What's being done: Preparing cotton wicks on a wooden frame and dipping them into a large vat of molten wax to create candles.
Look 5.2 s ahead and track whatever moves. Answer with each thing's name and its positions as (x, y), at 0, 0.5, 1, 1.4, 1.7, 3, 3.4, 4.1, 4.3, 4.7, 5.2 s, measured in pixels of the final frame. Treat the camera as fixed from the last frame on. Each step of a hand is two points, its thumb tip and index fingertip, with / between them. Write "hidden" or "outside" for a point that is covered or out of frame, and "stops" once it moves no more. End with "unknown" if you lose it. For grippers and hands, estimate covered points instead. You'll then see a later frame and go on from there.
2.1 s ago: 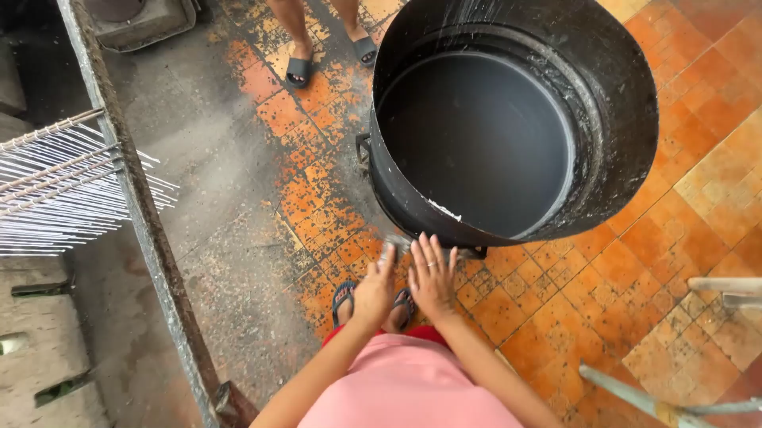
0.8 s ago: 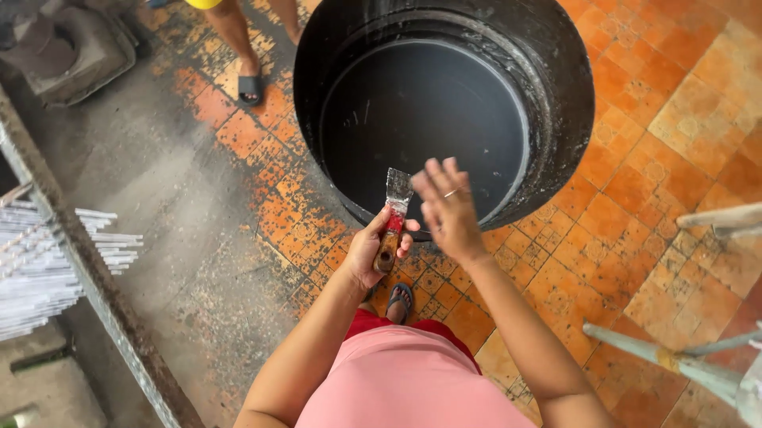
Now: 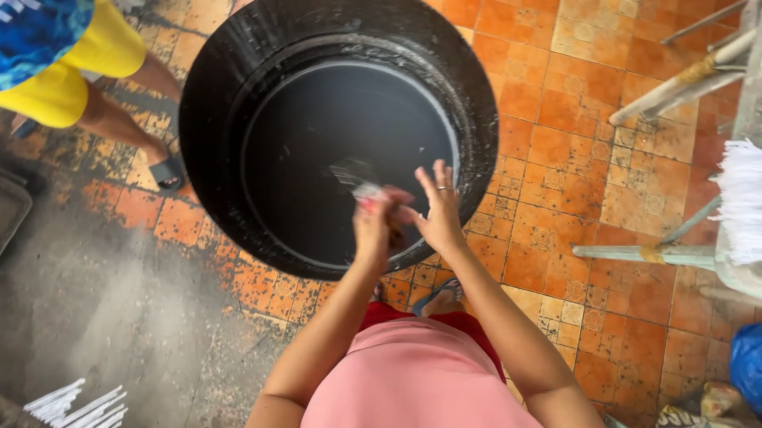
red-handled metal scraper: (370, 202) (475, 190) (405, 200) (374, 196) (369, 201) (427, 168) (424, 169) (538, 103) (641, 110) (761, 155) outside
left hand: (391, 195)/(403, 196) (510, 182)/(494, 180) (424, 178)/(420, 178) (401, 179)/(385, 171) (394, 188)/(388, 186) (348, 192)/(346, 189) (407, 186)/(405, 175) (384, 196)/(391, 157) (414, 144)/(401, 121) (616, 50)/(616, 50) outside
right hand: (406, 210)/(418, 169) (475, 158)/(530, 112) (434, 169)/(495, 124) (391, 193)/(383, 186) (393, 212)/(382, 205) (413, 201)/(424, 198) (418, 199)/(421, 193) (521, 131)/(524, 124) (619, 133)/(625, 128) (734, 159)/(737, 176) outside

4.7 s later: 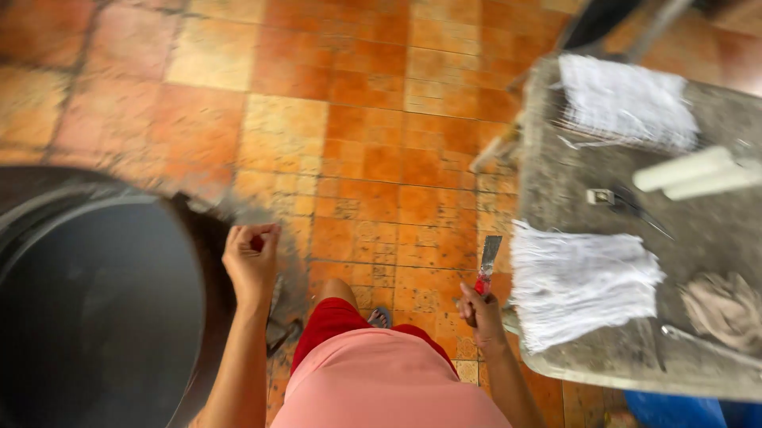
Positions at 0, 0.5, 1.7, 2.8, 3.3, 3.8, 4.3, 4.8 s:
red-handled metal scraper: (483, 281) (539, 163) (599, 160) (524, 39) (592, 67) (537, 118) (547, 114) (536, 127)
left hand: (275, 228)/(272, 230) (450, 88)/(455, 87) (657, 101)/(667, 106) (697, 26)/(696, 27) (670, 79)/(665, 84) (697, 157)/(704, 155) (704, 153)/(711, 148) (691, 159)/(695, 161)
right hand: (462, 287)/(467, 305) (517, 156)/(517, 165) (594, 147)/(592, 151) (535, 35)/(529, 45) (604, 66)/(598, 77) (548, 119)/(542, 120) (556, 117)/(552, 112) (547, 126)/(539, 124)

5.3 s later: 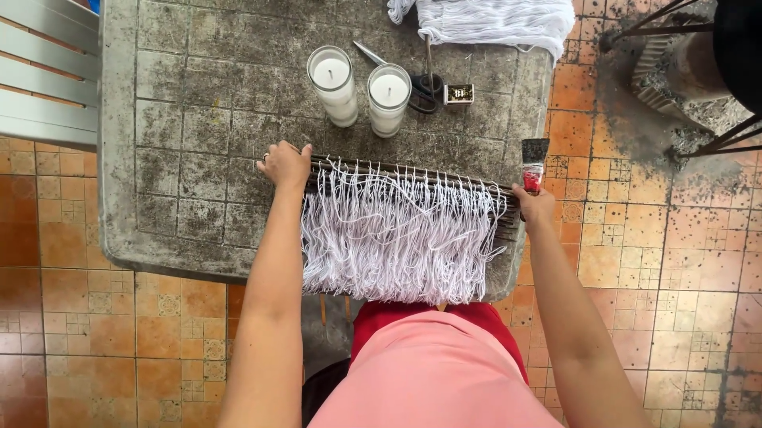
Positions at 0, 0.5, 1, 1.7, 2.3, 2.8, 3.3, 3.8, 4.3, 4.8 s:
red-handled metal scraper: (532, 180) (550, 185) (566, 276) (533, 192) (528, 191) (532, 194) (539, 222) (544, 199) (535, 187) (543, 190)
bunch of wooden sticks with cotton wicks: hidden (408, 174) (393, 268) (401, 180) (401, 180) (401, 179) (395, 208) (412, 182) stops
left hand: (310, 148)/(295, 155) (295, 149)/(283, 156) (256, 246)/(253, 256) (293, 160)/(282, 158) (294, 160)/(289, 163) (292, 161)/(289, 161) (273, 182)/(273, 191) (301, 154)/(298, 152) (303, 153)/(301, 162) (301, 154)/(300, 159)
right hand: (511, 186)/(519, 192) (527, 186)/(532, 191) (541, 277)/(542, 282) (513, 197)/(522, 194) (509, 197)/(517, 195) (511, 196)/(518, 196) (513, 221)/(520, 224) (525, 202)/(530, 201) (517, 191)/(522, 191) (523, 192)/(526, 193)

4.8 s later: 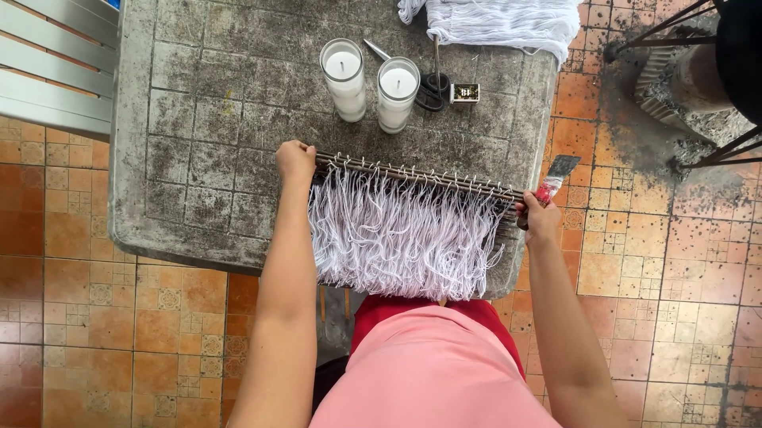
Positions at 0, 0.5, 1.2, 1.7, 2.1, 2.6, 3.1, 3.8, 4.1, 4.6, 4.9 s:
red-handled metal scraper: (547, 191) (574, 250) outside outside outside outside outside outside outside outside outside
bunch of wooden sticks with cotton wicks: (419, 177) (419, 238) (759, 414) outside outside outside outside outside outside outside outside
left hand: (309, 149)/(308, 154) (294, 207)/(291, 216) (649, 384)/(624, 382) outside/(760, 215) outside outside outside outside outside outside outside
right hand: (526, 193)/(529, 194) (547, 250)/(549, 250) outside outside outside outside outside outside outside outside outside

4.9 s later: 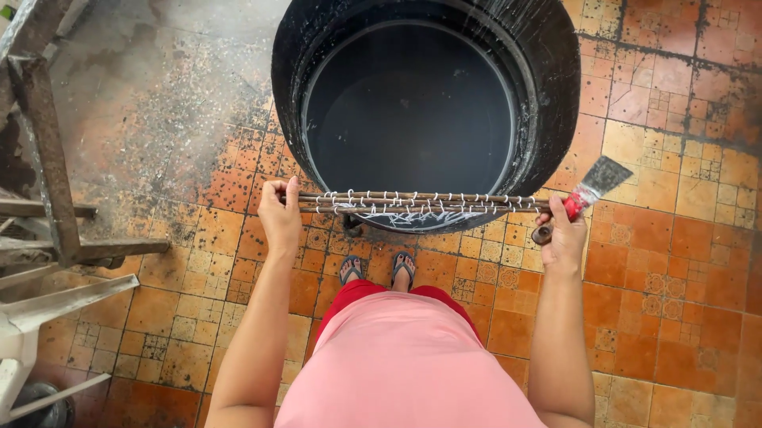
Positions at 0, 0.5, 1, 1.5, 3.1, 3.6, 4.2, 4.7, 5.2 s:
red-handled metal scraper: (577, 203) (565, 210) (589, 234) (446, 230) (433, 240) (434, 241) (470, 239) (529, 255) (511, 246)
single wooden stick with cotton wicks: hidden hidden hidden hidden (418, 73) (427, 44) (441, 1) (442, 71) (416, 149)
left hand: (291, 180)/(289, 190) (306, 183)/(303, 195) (328, 177)/(324, 180) (337, 199)/(337, 195) (381, 66)/(382, 67) unknown
right hand: (553, 198)/(557, 200) (543, 206)/(548, 212) (557, 224)/(559, 222) (438, 245)/(438, 229) (422, 241)/(424, 205) (425, 242)/(427, 203) (451, 230)/(454, 204) (512, 239)/(513, 234) (494, 234)/(497, 225)

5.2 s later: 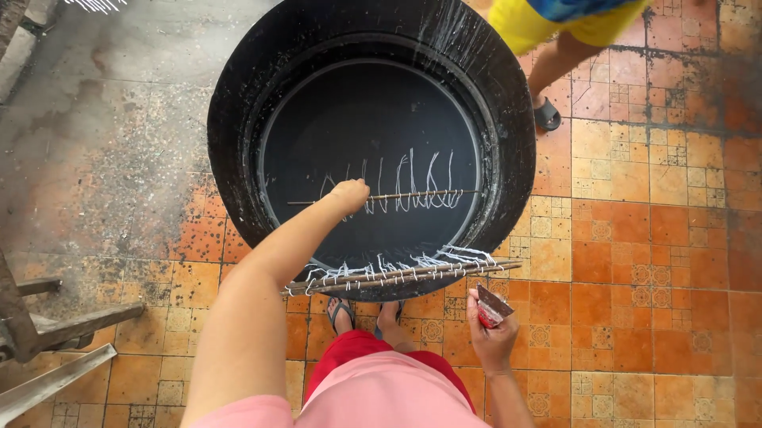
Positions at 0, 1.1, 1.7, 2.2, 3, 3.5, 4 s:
red-handled metal scraper: (489, 315) (476, 317) (481, 314) (479, 312) (477, 307) (477, 302) (477, 297)
single wooden stick with cotton wicks: (385, 196) (389, 162) (395, 177) (391, 160) (397, 172) (388, 181) (389, 172)
left hand: (356, 199)/(363, 195) (354, 165)/(360, 165) (359, 185)/(368, 181) (354, 166)/(362, 164) (359, 178)/(368, 177) (353, 188)/(361, 183) (356, 178)/(363, 175)
right hand: (471, 302)/(473, 293) (456, 313)/(458, 301) (461, 310)/(465, 300) (460, 310)/(464, 301) (459, 303)/(462, 295) (460, 297)/(464, 290) (461, 292)/(463, 285)

